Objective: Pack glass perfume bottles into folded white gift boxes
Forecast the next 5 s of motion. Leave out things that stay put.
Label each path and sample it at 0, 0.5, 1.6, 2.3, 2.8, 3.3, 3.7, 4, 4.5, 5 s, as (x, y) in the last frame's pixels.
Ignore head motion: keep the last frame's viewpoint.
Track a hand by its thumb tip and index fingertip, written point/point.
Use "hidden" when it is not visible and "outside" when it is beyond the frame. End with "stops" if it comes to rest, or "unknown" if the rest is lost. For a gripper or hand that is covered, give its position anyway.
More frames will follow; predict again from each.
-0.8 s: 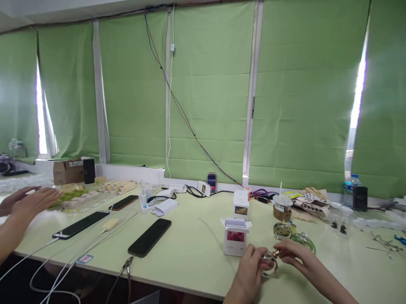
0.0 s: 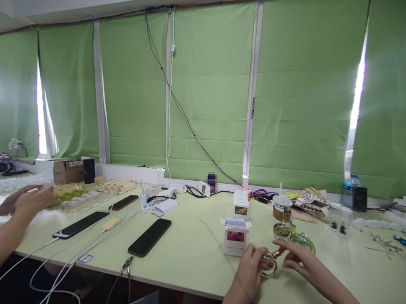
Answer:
gold perfume cap: hidden hidden hidden hidden hidden (307, 266) (290, 249) (281, 253) (278, 257) (277, 258)
right hand: (282, 256)/(273, 250) (276, 252)/(285, 271) (279, 254)/(283, 264) (278, 253)/(285, 264) (280, 254)/(281, 265) (316, 264)/(309, 263) (293, 251)/(287, 246) (286, 255)/(280, 251) (283, 258)/(275, 256) (281, 256)/(281, 265)

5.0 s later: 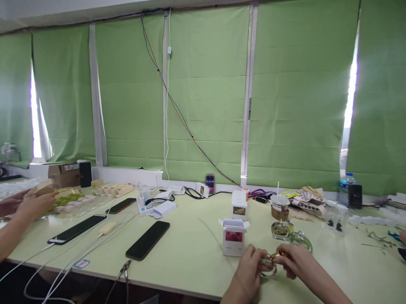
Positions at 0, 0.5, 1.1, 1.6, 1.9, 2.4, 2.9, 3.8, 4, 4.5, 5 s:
glass perfume bottle with pink flowers: (268, 266) (265, 264) (266, 265) (264, 262) (265, 263) (263, 261) (264, 260) (266, 259) (269, 238) (251, 241) (246, 244)
gold perfume cap: (275, 257) (272, 252) (271, 252) (268, 246) (266, 246) (263, 244) (264, 244) (266, 245) (277, 231) (265, 243) (257, 240)
white gift box with pink flower picture: (233, 240) (233, 240) (233, 240) (233, 240) (233, 240) (233, 240) (234, 237) (235, 238) (240, 243) (246, 254) (246, 252)
left hand: (259, 271)/(271, 258) (258, 265)/(267, 253) (259, 267)/(266, 254) (258, 265)/(261, 249) (258, 264)/(261, 247) (223, 215)/(217, 212) (231, 233)/(225, 221) (231, 241)/(230, 230) (236, 249)/(233, 236) (243, 261)/(240, 243) (242, 262)/(237, 241)
right hand: (278, 255)/(278, 264) (276, 250)/(267, 244) (274, 247)/(269, 250) (277, 262)/(261, 235) (274, 261)/(259, 235) (274, 262)/(257, 235) (274, 260)/(258, 235) (273, 254)/(261, 235) (279, 240)/(275, 223) (266, 249)/(263, 238) (261, 249)/(253, 235)

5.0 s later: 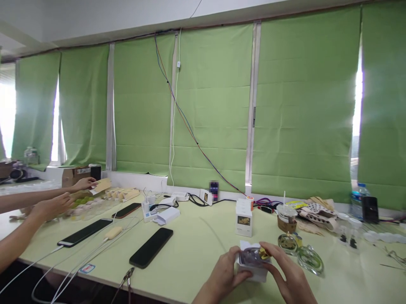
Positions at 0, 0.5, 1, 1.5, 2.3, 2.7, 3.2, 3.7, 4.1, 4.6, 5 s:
gold perfume cap: (264, 253) (256, 259) (254, 258) (252, 257) hidden hidden hidden hidden hidden hidden hidden
left hand: (249, 276)/(244, 253) (249, 273)/(242, 253) (249, 269)/(244, 254) (247, 270)/(240, 244) (247, 270)/(246, 258) (248, 277)/(244, 253) (240, 267)/(243, 250) (239, 263)/(246, 256) (239, 263)/(246, 256) (238, 258)/(245, 257) (240, 258)/(245, 257)
right hand: (269, 263)/(260, 247) (259, 264)/(251, 251) (256, 269)/(247, 253) (266, 253)/(264, 237) (264, 255)/(255, 255) (264, 255)/(255, 255) (263, 255)/(257, 254) (266, 253)/(271, 251) (265, 255)/(263, 257) (271, 261)/(262, 256) (263, 255)/(260, 257)

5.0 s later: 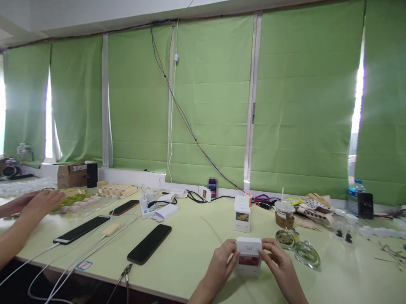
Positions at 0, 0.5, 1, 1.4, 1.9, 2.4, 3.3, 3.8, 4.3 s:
white gift box with pink flower picture: (249, 257) (249, 256) (250, 256) (249, 255) (247, 256) (248, 261) (233, 263) (245, 248) (242, 226)
left hand: (237, 253)/(242, 252) (244, 264)/(240, 250) (244, 265)/(240, 244) (242, 262)/(244, 247) (241, 267)/(243, 239) (245, 255)/(239, 239) (244, 260)/(249, 259) (238, 235)/(239, 235) unknown
right hand: (261, 250)/(258, 252) (263, 251)/(256, 244) (263, 250)/(255, 245) (263, 253)/(252, 240) (254, 272)/(256, 237) (248, 286)/(253, 237) (259, 258)/(251, 245) (250, 253)/(249, 242) (249, 236)/(252, 222)

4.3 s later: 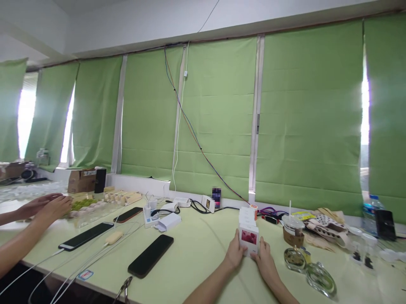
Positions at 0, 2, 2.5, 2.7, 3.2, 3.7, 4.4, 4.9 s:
white gift box with green flower picture: hidden (181, 200) (199, 190) (217, 208) (234, 250) (238, 248) (236, 235) (238, 234)

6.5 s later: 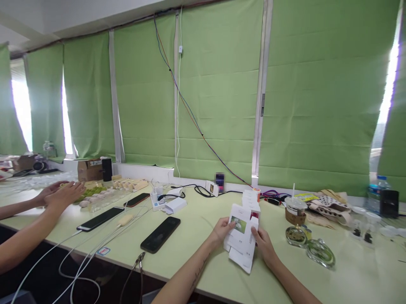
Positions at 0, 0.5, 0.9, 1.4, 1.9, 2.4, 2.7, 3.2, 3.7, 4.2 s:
white gift box with green flower picture: (241, 236) (250, 240) (245, 232) (235, 217) (238, 214) (240, 212) (239, 213) (237, 213) (239, 213) (240, 214)
left hand: (237, 224)/(241, 227) (239, 226)/(246, 233) (237, 224)/(239, 223) (226, 212)/(218, 209) (230, 215)/(224, 210) (235, 221)/(239, 212) (243, 238)/(238, 215) (240, 229)/(233, 214) (242, 233)/(235, 217) (243, 234)/(238, 218)
right hand: (251, 226)/(247, 231) (260, 220)/(254, 225) (256, 222)/(251, 219) (247, 229)/(247, 214) (249, 227)/(253, 222) (251, 225)/(252, 222) (252, 225)/(252, 223) (251, 226)/(250, 222) (250, 225)/(248, 216) (250, 224)/(246, 218)

